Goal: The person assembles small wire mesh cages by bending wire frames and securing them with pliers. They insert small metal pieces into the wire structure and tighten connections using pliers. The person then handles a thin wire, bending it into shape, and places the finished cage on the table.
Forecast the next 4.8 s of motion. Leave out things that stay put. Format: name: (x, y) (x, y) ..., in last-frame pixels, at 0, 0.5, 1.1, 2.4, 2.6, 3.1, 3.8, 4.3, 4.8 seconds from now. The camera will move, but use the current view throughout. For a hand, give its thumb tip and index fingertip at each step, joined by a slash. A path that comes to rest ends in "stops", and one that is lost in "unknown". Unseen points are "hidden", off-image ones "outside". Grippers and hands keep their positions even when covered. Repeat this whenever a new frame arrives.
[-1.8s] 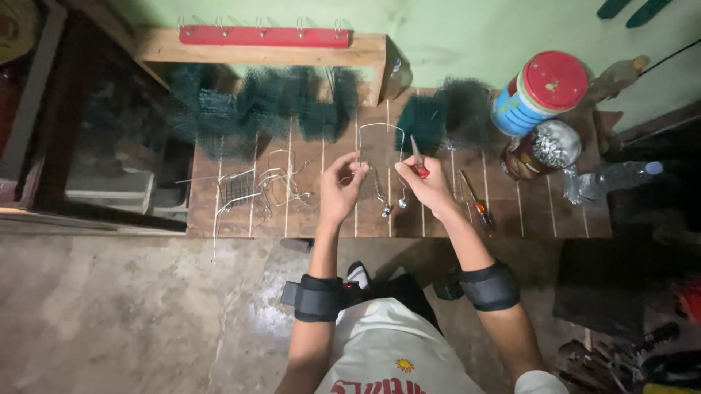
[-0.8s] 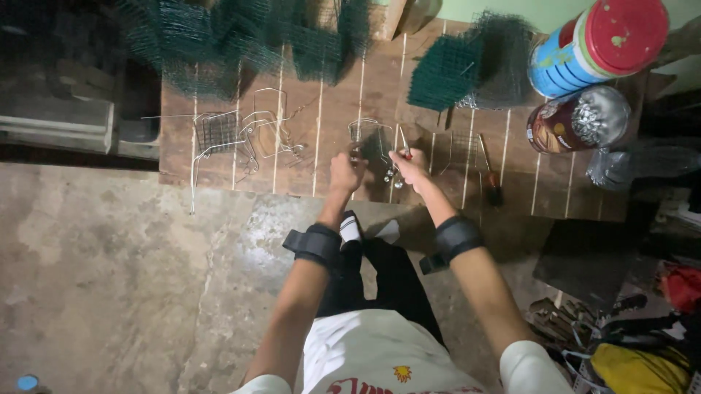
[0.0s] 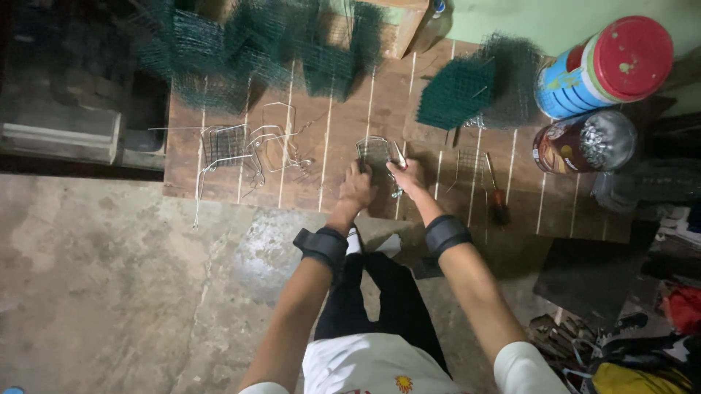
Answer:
small wire mesh cage with metal weights: (376, 159) (378, 161) (380, 170) (375, 162) (375, 165) (380, 162) (401, 177) stops
red-handled pliers: (402, 162) (418, 175) (446, 189) (453, 197) stops
left hand: (378, 190)/(369, 167) (371, 180)/(368, 165) (376, 191)/(370, 177) (377, 186)/(373, 166) (375, 187)/(371, 170) (384, 201)/(379, 164) (423, 164)/(423, 133) (507, 208)/(496, 174) (526, 227)/(514, 197)
right hand: (387, 165)/(396, 171) (404, 175)/(410, 176) (432, 200)/(444, 190) (378, 187)/(377, 167) (384, 192)/(378, 169) (378, 178)/(382, 164) (509, 171)/(520, 154) (570, 215)/(584, 193) (616, 231)/(628, 210)

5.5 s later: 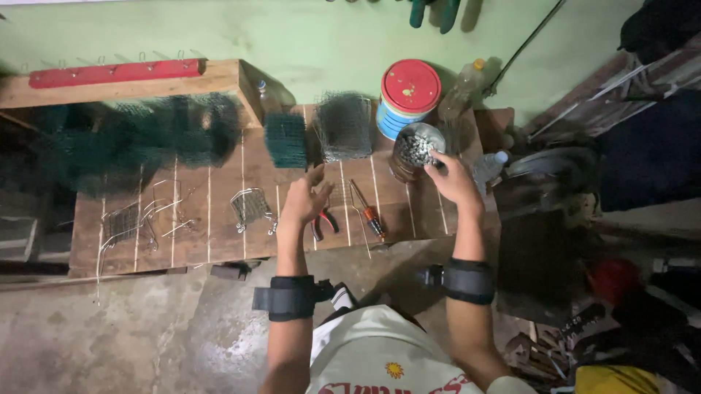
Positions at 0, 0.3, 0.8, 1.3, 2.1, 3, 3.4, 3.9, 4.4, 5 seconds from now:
long thin bent wire: hidden hidden hidden hidden (437, 183) (435, 184) (439, 181) (457, 160) (484, 138) (505, 114)
left hand: (332, 184)/(320, 165) (372, 152)/(367, 143) (406, 126)/(392, 129) (426, 160)/(422, 150) (428, 189)/(421, 175) (428, 187)/(422, 175) (430, 181)/(423, 170) (436, 160)/(439, 158) (469, 126)/(469, 129) (492, 96)/(477, 66)
right hand: (426, 166)/(431, 150) (435, 152)/(438, 144) (477, 134)/(477, 132) (484, 137)/(481, 139) (450, 181)/(446, 176) (446, 178)/(446, 175) (455, 174)/(454, 173) (480, 158)/(480, 157) (504, 131)/(502, 129) (536, 115)/(533, 114)

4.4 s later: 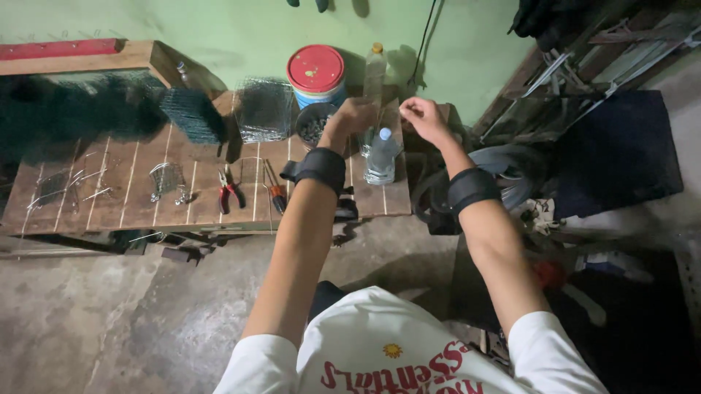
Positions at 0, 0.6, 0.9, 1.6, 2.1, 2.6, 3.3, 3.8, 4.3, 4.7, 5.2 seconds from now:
long thin bent wire: (387, 118) (382, 87) (373, 89) (346, 86) (320, 93) (284, 134) (263, 140) (271, 141) (258, 137) (238, 142) (210, 141)
left hand: (375, 108)/(376, 111) (370, 70)/(361, 44) (362, 78)/(348, 48) (333, 74)/(323, 48) (307, 79)/(300, 46) (265, 118)/(260, 87) (237, 129)/(230, 101) (245, 129)/(236, 97) (233, 128)/(222, 92) (220, 133)/(212, 101) (190, 120)/(194, 99)
right hand: (401, 110)/(400, 109) (400, 85)/(400, 85) (392, 89)/(390, 88) (366, 83)/(364, 81) (338, 86)/(335, 83) (309, 126)/(313, 114) (291, 129)/(294, 116) (300, 127)/(301, 112) (286, 123)/(288, 108) (261, 127)/(263, 112) (231, 121)/(232, 104)

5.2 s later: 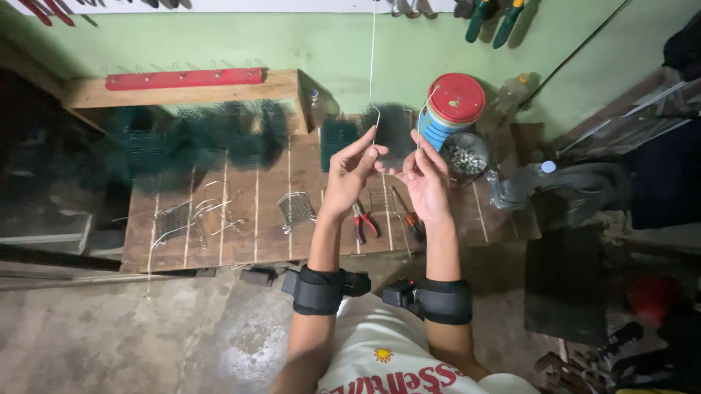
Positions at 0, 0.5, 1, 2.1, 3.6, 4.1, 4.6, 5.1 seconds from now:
long thin bent wire: (390, 174) (360, 190) (348, 195) (343, 199) (340, 201) (356, 202) (325, 160) (310, 128)
left hand: (374, 152)/(374, 128) (343, 169)/(347, 147) (333, 173)/(336, 152) (329, 180)/(334, 161) (322, 181)/(327, 167) (334, 187)/(337, 167) (307, 149)/(302, 128) (291, 123)/(283, 105)
right hand: (421, 153)/(413, 132) (382, 164)/(374, 146) (370, 171)/(366, 156) (358, 178)/(353, 165) (362, 175)/(357, 173) (375, 178)/(369, 176) (400, 151)/(395, 145) (383, 123)/(383, 117)

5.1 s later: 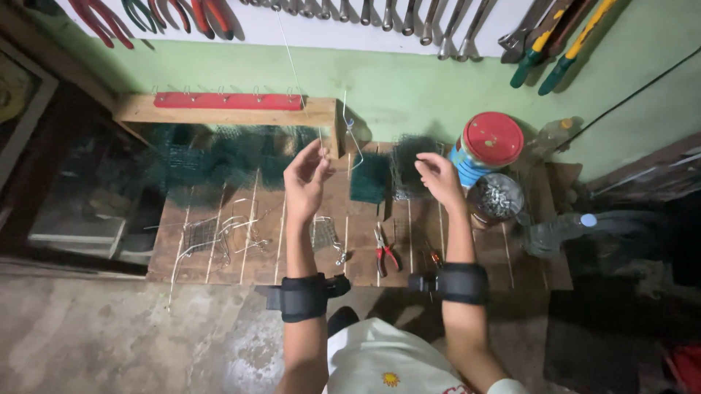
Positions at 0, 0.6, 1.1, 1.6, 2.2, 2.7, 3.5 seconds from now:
long thin bent wire: (344, 169) (328, 150) (296, 162) (300, 175) (356, 216) (369, 236) (363, 239)
green wire mesh square: hidden (373, 171) (377, 152) (403, 150) (374, 188) (372, 204) (366, 206)
left hand: (326, 163)/(319, 144) (314, 152)/(308, 132) (295, 168)/(290, 148) (301, 178)/(295, 155) (334, 202)/(333, 176) (347, 220)/(354, 192) (343, 213)/(354, 208)
right hand: (416, 165)/(416, 158) (371, 181)/(374, 134) (369, 171)/(379, 124) (400, 162)/(401, 149) (391, 201)/(408, 173) (386, 211)/(399, 181) (383, 215)/(393, 183)

